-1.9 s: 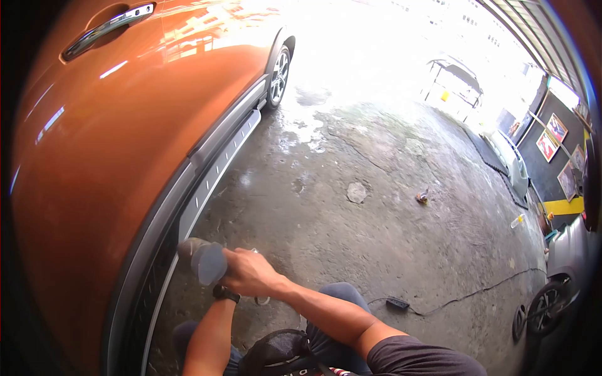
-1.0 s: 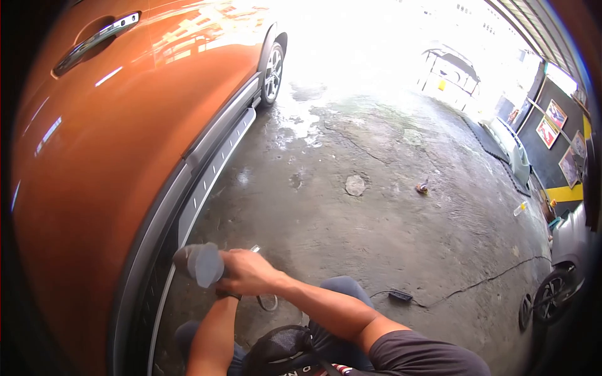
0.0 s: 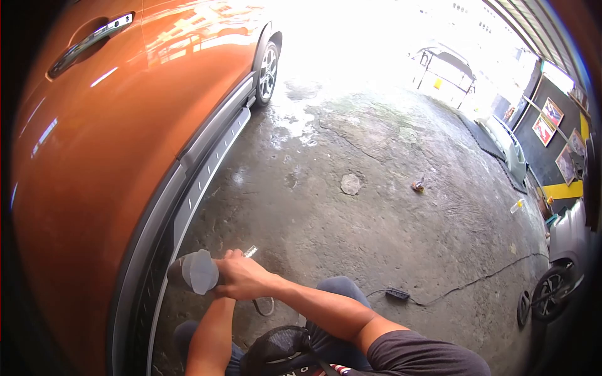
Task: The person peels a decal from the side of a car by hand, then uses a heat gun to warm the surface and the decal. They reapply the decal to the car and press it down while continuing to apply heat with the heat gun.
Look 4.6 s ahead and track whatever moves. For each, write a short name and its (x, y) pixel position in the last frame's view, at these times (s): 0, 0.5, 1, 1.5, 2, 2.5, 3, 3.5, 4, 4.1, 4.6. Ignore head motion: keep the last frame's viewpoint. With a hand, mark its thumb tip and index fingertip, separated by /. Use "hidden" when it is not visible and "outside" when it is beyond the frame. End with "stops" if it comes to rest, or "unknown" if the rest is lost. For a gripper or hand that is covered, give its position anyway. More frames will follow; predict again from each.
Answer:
black and grey heat gun: (196, 272) (200, 265) (213, 241) (211, 247) (202, 262) (293, 201) (295, 205) (285, 192) (296, 199) stops
black Xpander badge decal: hidden hidden hidden hidden (250, 247) (202, 216) (201, 216) (206, 215) (205, 211) (200, 213) (199, 213)
right hand: (217, 290)/(215, 271) (219, 281)/(218, 263) (227, 259)/(233, 245) (223, 266)/(226, 249) (220, 282)/(220, 265) (308, 220)/(307, 205) (312, 218)/(312, 207) (301, 217)/(301, 205) (313, 215)/(312, 203) (311, 216)/(309, 203) (308, 223)/(307, 210)

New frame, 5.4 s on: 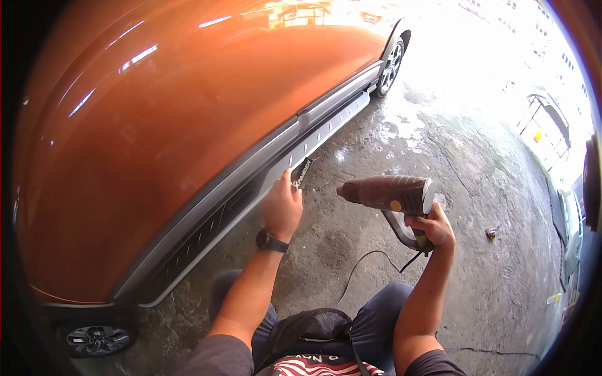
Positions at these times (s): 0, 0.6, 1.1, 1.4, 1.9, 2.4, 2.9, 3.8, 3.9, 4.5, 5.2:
black and grey heat gun: (397, 198) (400, 194) (404, 188) (406, 188) (436, 183) (438, 180) (431, 202) (418, 201) (416, 196) (444, 187) (385, 275)
black Xpander badge decal: (302, 174) (308, 176) (309, 178) (309, 178) (309, 175) (316, 172) (321, 165) (303, 166) (302, 165) (307, 171) (221, 226)
left hand: (298, 190)/(288, 171) (297, 187)/(300, 184) (295, 188)/(299, 184) (296, 188)/(299, 185) (296, 188)/(298, 183) (299, 187)/(304, 180) (306, 184)/(299, 165) (291, 180)/(295, 177) (291, 180)/(294, 177) (294, 190)/(292, 179) (212, 241)/(210, 234)
right hand: (407, 222)/(409, 209) (412, 217)/(413, 202) (412, 213)/(414, 200) (414, 213)/(416, 199) (442, 208)/(438, 201) (452, 209)/(442, 202) (449, 221)/(436, 209) (439, 221)/(427, 209) (439, 220)/(425, 207) (445, 210)/(442, 197) (382, 295)/(391, 283)

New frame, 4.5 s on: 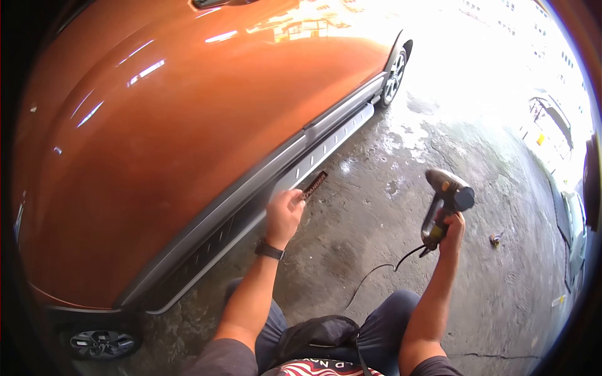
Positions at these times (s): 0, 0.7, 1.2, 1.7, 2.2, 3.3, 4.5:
black and grey heat gun: (446, 197) (390, 283) (380, 290) stops
black Xpander badge decal: (314, 185) (231, 237) (255, 255) (211, 251) (277, 218) (255, 214) (250, 209)
left hand: (302, 203)/(300, 192) (223, 252)/(221, 245) (240, 267)/(238, 259) (208, 258)/(208, 250) (262, 230)/(269, 222) (245, 230)/(246, 223) (243, 220)/(244, 214)
right hand: (446, 219)/(444, 207) (387, 303)/(395, 291) (283, 211)/(277, 222) (567, 262)/(564, 264) (316, 255)/(304, 242) (328, 215)/(326, 220) (278, 220)/(267, 203)

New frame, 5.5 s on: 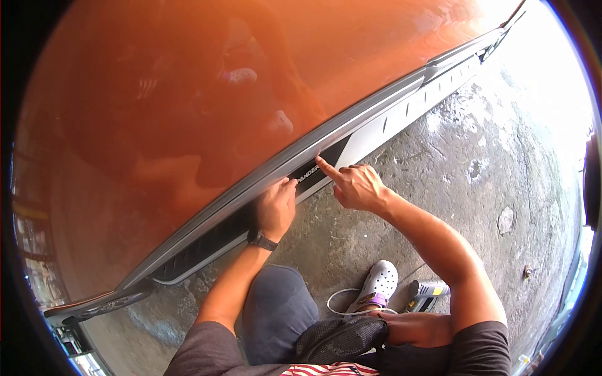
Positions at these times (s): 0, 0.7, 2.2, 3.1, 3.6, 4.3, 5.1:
left hand: (293, 190)/(295, 182) (291, 190)/(289, 183) (288, 194)/(286, 189) (304, 203)/(298, 184) (305, 202)/(299, 182) (311, 203)/(313, 167) (305, 214)/(309, 175)
right hand: (345, 186)/(322, 159) (344, 195)/(323, 164) (331, 203)/(317, 187) (328, 201)/(312, 184) (383, 151)/(385, 143) (432, 212)/(431, 204) (447, 215)/(446, 203)

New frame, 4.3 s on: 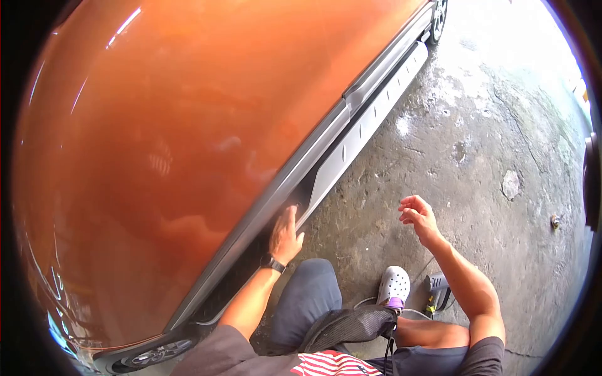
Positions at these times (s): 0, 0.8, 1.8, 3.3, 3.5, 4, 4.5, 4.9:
left hand: (302, 234)/(292, 206) (298, 244)/(291, 213) (303, 235)/(295, 207) (289, 244)/(276, 221) (289, 243)/(277, 221) (291, 241)/(282, 220) (294, 237)/(288, 218) (329, 221)/(319, 184)
right hand: (405, 211)/(403, 204) (416, 209)/(413, 199) (419, 214)/(418, 202) (400, 207)/(400, 196) (382, 210)/(378, 201) (391, 213)/(388, 204) stops

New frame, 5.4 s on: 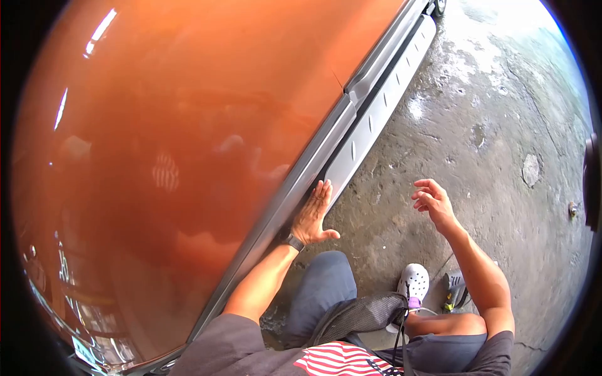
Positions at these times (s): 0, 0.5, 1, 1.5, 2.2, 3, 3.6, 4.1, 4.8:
left hand: (341, 237)/(327, 185) (338, 239)/(331, 194) (339, 240)/(331, 191) (335, 243)/(323, 194) (332, 244)/(322, 197) (334, 242)/(323, 201) (305, 253)/(291, 234) (303, 251)/(289, 233) (293, 274)/(289, 252)
right hand: (419, 193)/(416, 185) (432, 202)/(428, 189) (505, 227)/(507, 200) outside/(403, 372) outside/(409, 345) outside/(424, 367) outside/(367, 368) outside/(374, 373) outside

